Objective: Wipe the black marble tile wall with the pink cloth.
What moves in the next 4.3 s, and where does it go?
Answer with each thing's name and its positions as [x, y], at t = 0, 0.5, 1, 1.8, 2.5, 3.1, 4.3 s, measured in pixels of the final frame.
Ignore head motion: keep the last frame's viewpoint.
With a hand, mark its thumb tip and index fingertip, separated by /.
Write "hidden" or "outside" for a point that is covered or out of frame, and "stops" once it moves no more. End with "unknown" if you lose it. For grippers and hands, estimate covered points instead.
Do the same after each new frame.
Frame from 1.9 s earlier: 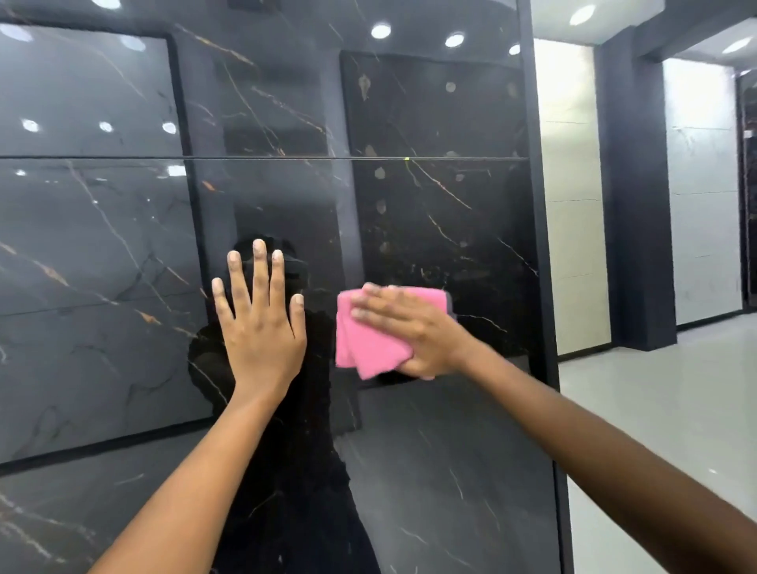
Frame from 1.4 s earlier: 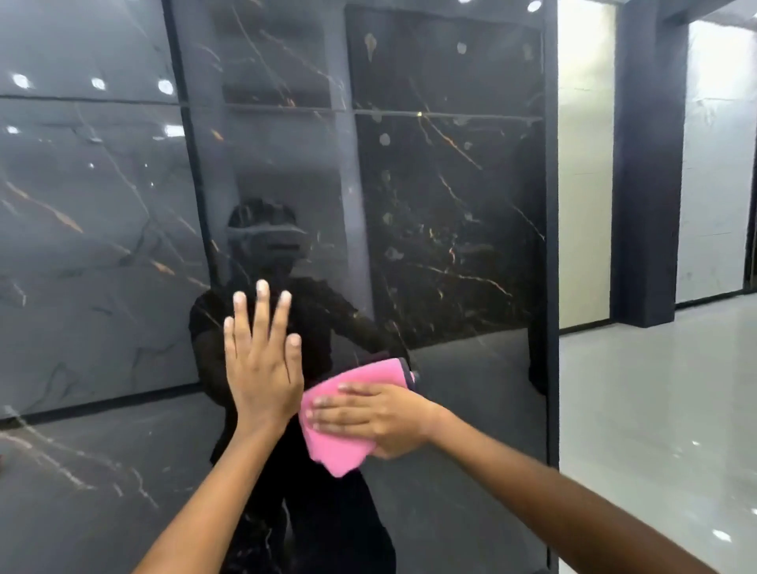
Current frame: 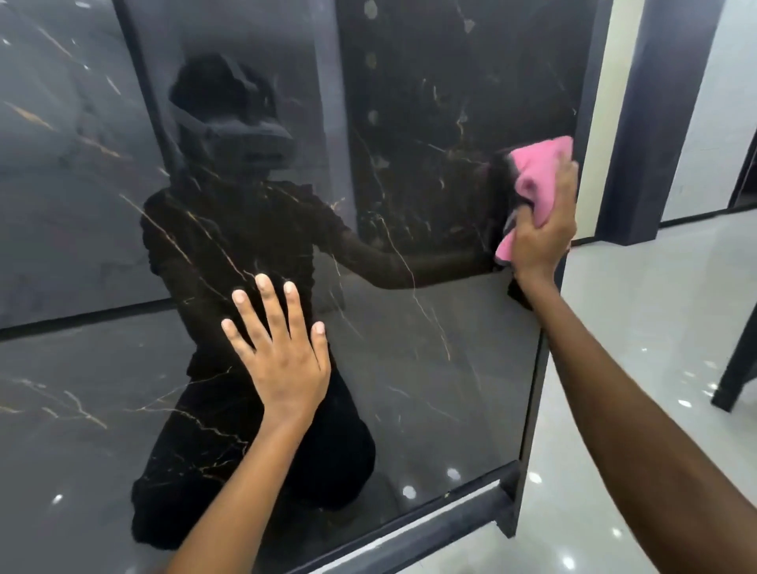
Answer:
pink cloth with black trim: [538, 193] [523, 229] [480, 274] [375, 449] [475, 434] [513, 352] [374, 384]
left hand: [309, 318]/[273, 281] [313, 320]/[279, 283] [312, 318]/[279, 283] [304, 419]/[292, 380] [344, 419]/[332, 389] [343, 418]/[331, 392] [278, 467]/[259, 435]
right hand: [518, 202]/[557, 155] [511, 239]/[538, 203] [460, 279]/[486, 239] [376, 458]/[345, 450] [455, 422]/[485, 382] [499, 344]/[528, 325] [355, 413]/[350, 384]

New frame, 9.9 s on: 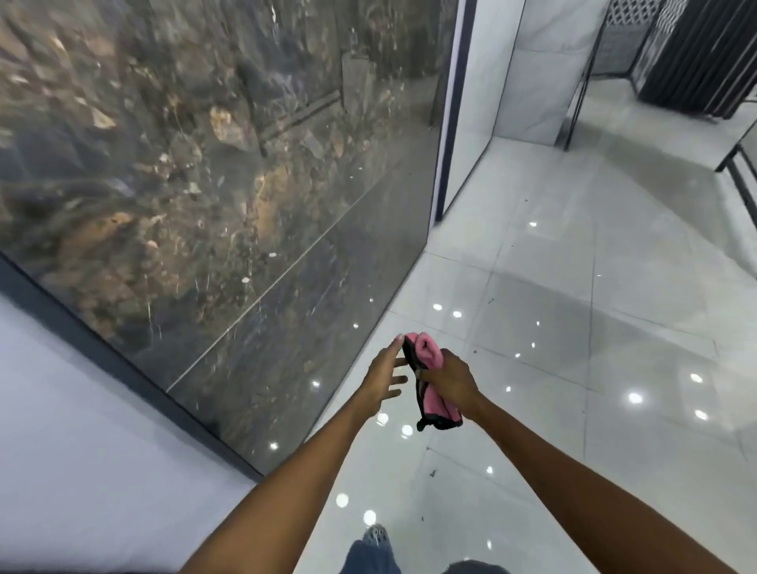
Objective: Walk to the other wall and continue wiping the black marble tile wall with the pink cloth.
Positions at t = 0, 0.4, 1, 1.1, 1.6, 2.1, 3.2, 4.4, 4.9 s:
pink cloth with black trim: [432, 380] [389, 304] [369, 267] [362, 280] [363, 276] [348, 269] [331, 289] outside outside
left hand: [400, 334]/[411, 346] [357, 286]/[359, 289] [340, 239]/[348, 252] [330, 251]/[335, 268] [347, 291]/[338, 261] [335, 260]/[326, 264] [288, 318]/[275, 324] unknown
right hand: [416, 364]/[420, 360] [394, 267]/[386, 274] [399, 213]/[376, 240] [378, 238]/[375, 255] [371, 254]/[373, 250] [366, 263]/[363, 262] [315, 289]/[309, 269] outside outside

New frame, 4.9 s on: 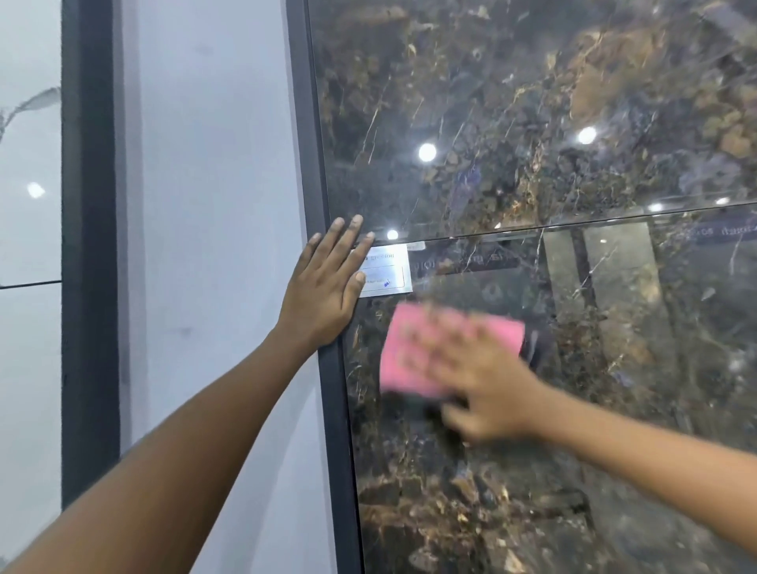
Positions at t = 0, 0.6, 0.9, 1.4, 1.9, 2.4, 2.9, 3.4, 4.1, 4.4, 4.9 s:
pink cloth with black trim: [450, 352] [463, 411] [524, 269] [505, 374] [505, 393] [422, 521] outside outside outside outside outside
left hand: [356, 267]/[364, 230] [375, 273]/[365, 231] [378, 281]/[364, 234] [380, 295]/[368, 246] [381, 367]/[379, 321] [377, 368]/[378, 322] [383, 368]/[380, 323] [402, 472]/[391, 417] [398, 468]/[389, 418] [397, 518]/[378, 466] [394, 551]/[375, 497]
right hand: [438, 399]/[398, 347] [473, 454]/[417, 421] [492, 343]/[469, 287] [493, 421]/[459, 360] [486, 462]/[464, 399] [421, 571]/[373, 520] outside outside/[471, 550] outside outside/[506, 570] outside

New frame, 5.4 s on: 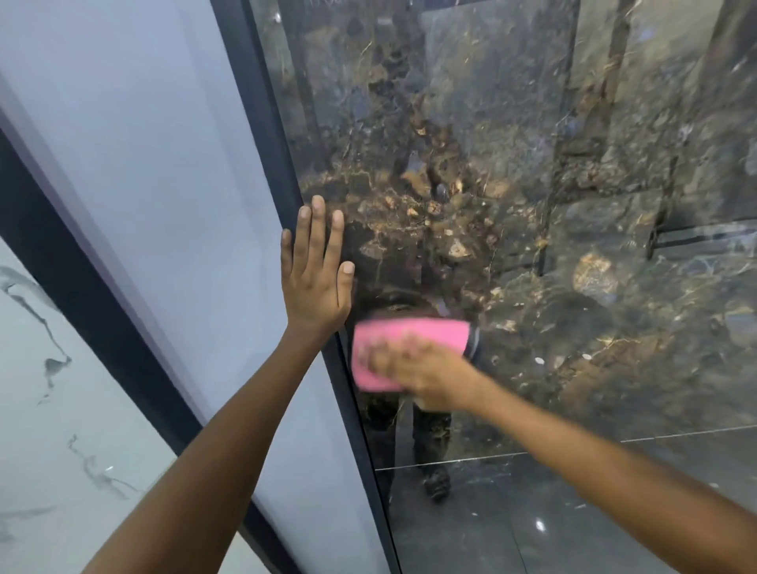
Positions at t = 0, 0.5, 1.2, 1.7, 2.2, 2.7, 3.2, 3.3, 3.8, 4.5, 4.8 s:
pink cloth with black trim: [409, 349] [398, 363] [480, 404] [431, 414] [468, 428] [569, 227] outside outside outside outside [530, 157]
left hand: [341, 253]/[329, 205] [342, 259]/[329, 214] [386, 311]/[379, 273] [384, 312]/[375, 276] [385, 311]/[378, 276] [388, 300]/[381, 261] [339, 47]/outside [336, 48]/outside [334, 50]/outside [334, 48]/outside [345, 22]/outside
right hand: [410, 370]/[367, 349] [412, 400]/[368, 381] [482, 415]/[448, 387] [424, 416]/[391, 398] [472, 444]/[433, 434] [556, 244]/[599, 188] outside [515, 65]/outside outside outside [525, 194]/[469, 145]

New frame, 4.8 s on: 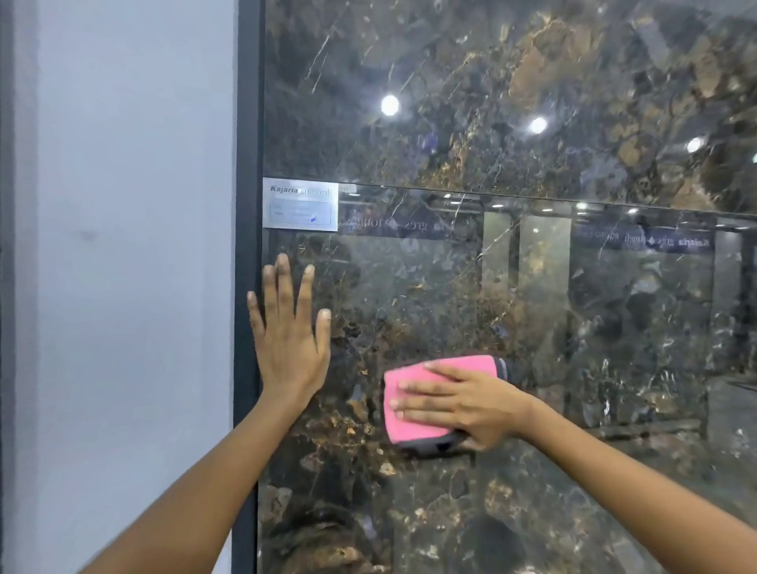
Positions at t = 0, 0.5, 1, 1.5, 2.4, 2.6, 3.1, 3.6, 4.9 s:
pink cloth with black trim: [441, 400] [494, 252] [464, 373] [523, 341] [477, 319] [416, 513] [500, 480] [463, 528] [472, 559]
left hand: [322, 304]/[300, 260] [390, 294]/[367, 254] [385, 297]/[365, 258] [387, 299]/[368, 260] [340, 411]/[331, 373] [339, 409]/[330, 371] [353, 468]/[338, 427] [339, 524]/[329, 483] [338, 529]/[329, 488]
right hand: [440, 426]/[399, 387] [478, 299]/[455, 259] [467, 409]/[429, 374] [498, 391]/[489, 342] [453, 345]/[458, 301] [426, 538]/[379, 514] [491, 525]/[466, 488] [447, 559]/[425, 519] [461, 557]/[448, 521]

